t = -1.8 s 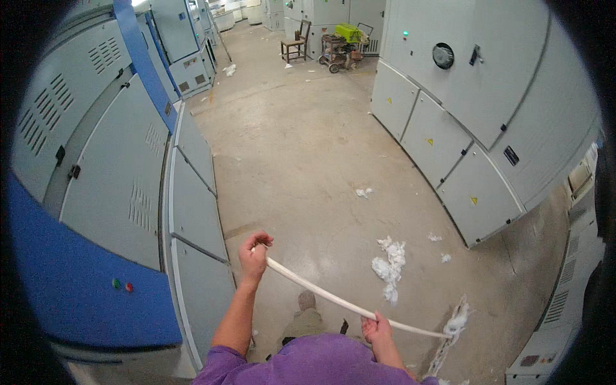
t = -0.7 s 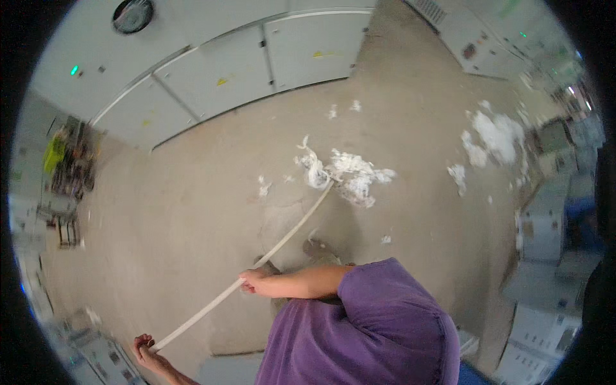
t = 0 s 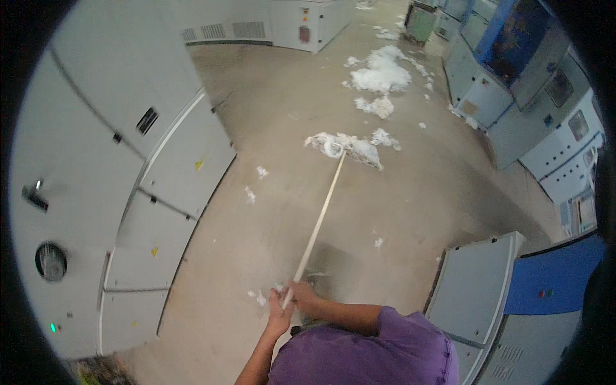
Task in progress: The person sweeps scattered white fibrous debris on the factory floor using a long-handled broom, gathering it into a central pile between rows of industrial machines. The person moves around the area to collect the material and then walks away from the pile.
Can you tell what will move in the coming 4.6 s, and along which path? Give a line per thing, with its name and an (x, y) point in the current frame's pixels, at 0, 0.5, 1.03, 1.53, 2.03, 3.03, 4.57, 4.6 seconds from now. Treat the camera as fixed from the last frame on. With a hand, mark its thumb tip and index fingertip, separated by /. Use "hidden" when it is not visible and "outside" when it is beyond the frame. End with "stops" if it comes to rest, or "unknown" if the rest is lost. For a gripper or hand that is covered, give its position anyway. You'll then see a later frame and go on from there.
long-handled broom: (320, 219) (361, 133) (375, 85) (389, 67) (391, 46) (388, 35) (420, 92) (423, 89)
large pile of white fibers: (382, 72) (382, 72) (384, 34) (391, 31) (391, 20) (388, 9) (381, 36) (381, 36)
left hand: (290, 303)/(272, 287) (235, 237)/(237, 239) (272, 126)/(274, 128) (316, 87)/(317, 91) (328, 66)/(330, 69) (350, 30)/(351, 34) (379, 60)/(378, 62) (381, 59)/(380, 62)
right hand: (287, 281)/(287, 285) (347, 179)/(344, 184) (375, 125)/(374, 130) (397, 96)/(397, 99) (403, 65)/(402, 67) (397, 47)/(401, 51) (404, 99)/(405, 103) (412, 100)/(412, 104)

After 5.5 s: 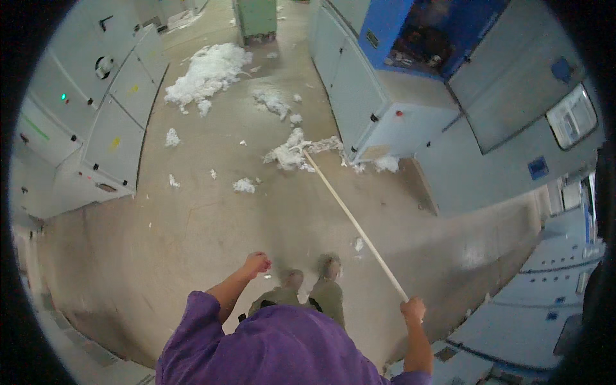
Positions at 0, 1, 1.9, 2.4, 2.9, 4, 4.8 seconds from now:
long-handled broom: (352, 219) (360, 174) (325, 184) (279, 153) (355, 239) (450, 220) (356, 214)
left hand: (266, 257)/(266, 259) (286, 310)/(290, 310) (239, 281)/(245, 284) (220, 176)/(223, 178) (297, 240)/(296, 241) (441, 264)/(432, 279) (283, 271)/(287, 271)
right hand: (405, 304)/(411, 304) (438, 252)/(444, 254) (448, 231)/(454, 233) (367, 217)/(374, 217) (419, 327)/(423, 328) (431, 263)/(428, 267) (333, 225)/(327, 228)

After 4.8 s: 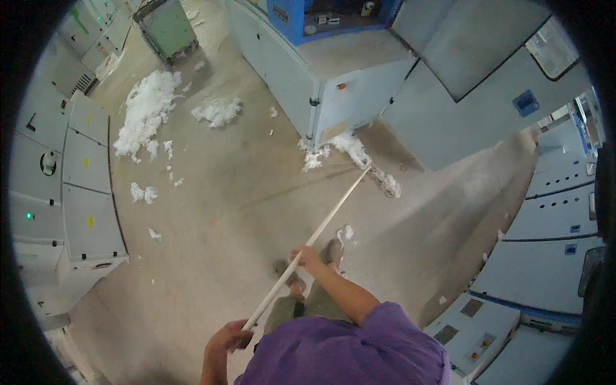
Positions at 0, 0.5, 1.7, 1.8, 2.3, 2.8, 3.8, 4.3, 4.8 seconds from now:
long-handled broom: (318, 233) (312, 261) (288, 258) (294, 256) (251, 273) (217, 265) (178, 250) (204, 231) (164, 228)
left hand: (253, 332)/(258, 328) (233, 381)/(233, 379) (224, 330)/(220, 333) (230, 328)/(225, 332) outside outside outside outside (206, 282)/(212, 286)
right hand: (302, 243)/(297, 248) (304, 265)/(300, 268) (309, 236)/(310, 238) (315, 232)/(315, 233) (249, 280)/(252, 281) (214, 304)/(219, 305) (175, 267)/(178, 272) (223, 290)/(229, 291) (184, 259)/(187, 262)

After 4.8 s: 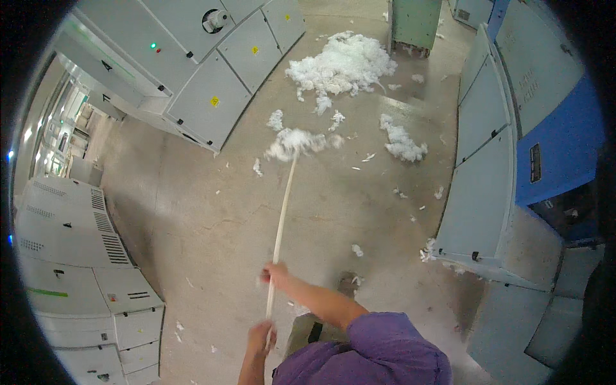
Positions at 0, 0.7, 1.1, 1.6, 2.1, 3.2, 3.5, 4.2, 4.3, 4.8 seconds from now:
long-handled broom: (280, 229) (392, 280) (410, 265) (449, 214) (431, 109) (463, 84) (451, 62) (385, 24) (389, 25) (407, 28)
large pile of white fibers: (342, 65) (342, 65) (342, 65) (342, 65) (375, 33) (368, 26) (369, 20) (336, 14) (334, 14) (346, 16)
left hand: (276, 325)/(277, 327) (260, 305)/(264, 308) (318, 206)/(320, 207) (345, 186)/(345, 190) (358, 153)/(360, 156) (412, 75)/(412, 78) (412, 64)/(413, 67) (384, 44)/(384, 46) (379, 43)/(378, 46) (380, 62)/(381, 64)
right hand: (269, 260)/(269, 265) (390, 382)/outside (388, 365)/(386, 370) (460, 287)/(464, 290) (458, 147)/(459, 148) (509, 110)/(512, 113) (497, 81)/(499, 83) (428, 32)/(431, 34) (436, 31)/(438, 33) (448, 36)/(450, 37)

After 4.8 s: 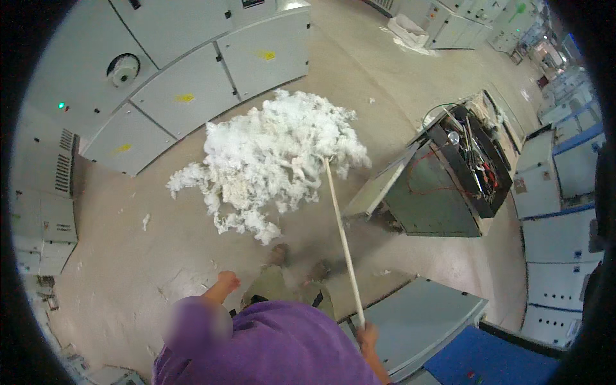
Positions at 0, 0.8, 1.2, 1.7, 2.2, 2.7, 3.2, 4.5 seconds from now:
long-handled broom: (345, 243) (310, 196) (320, 178) (290, 112) (220, 162) (189, 193) (191, 221) (204, 213)
large pile of white fibers: (272, 154) (247, 134) (227, 126) (243, 127) (230, 115) (195, 128) (186, 157) (193, 138)
left hand: (234, 273)/(236, 274) (237, 249)/(239, 252) (262, 196)/(265, 198) (264, 144)/(263, 149) (170, 226)/(171, 233) (154, 324)/(158, 328) (166, 329)/(167, 328) (107, 305)/(104, 299)
right hand: (358, 325)/(363, 326) (343, 291)/(343, 293) (328, 292)/(326, 294) (282, 136)/(284, 138) (221, 172)/(221, 175) (186, 208)/(198, 206) (188, 236)/(189, 239) (184, 225)/(182, 229)

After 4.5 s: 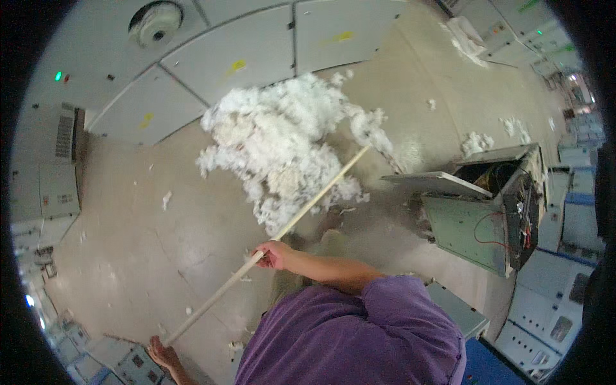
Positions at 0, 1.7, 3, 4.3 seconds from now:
long-handled broom: (281, 234) (274, 287) (378, 168) (498, 99)
large pile of white fibers: (277, 144) (266, 172) (274, 106) (274, 106)
left hand: (160, 343)/(155, 338) outside (235, 322)/(226, 319) (471, 80)/(471, 79)
right hand: (257, 249)/(253, 254) (270, 286)/(271, 290) (351, 183)/(348, 186) (480, 89)/(479, 89)

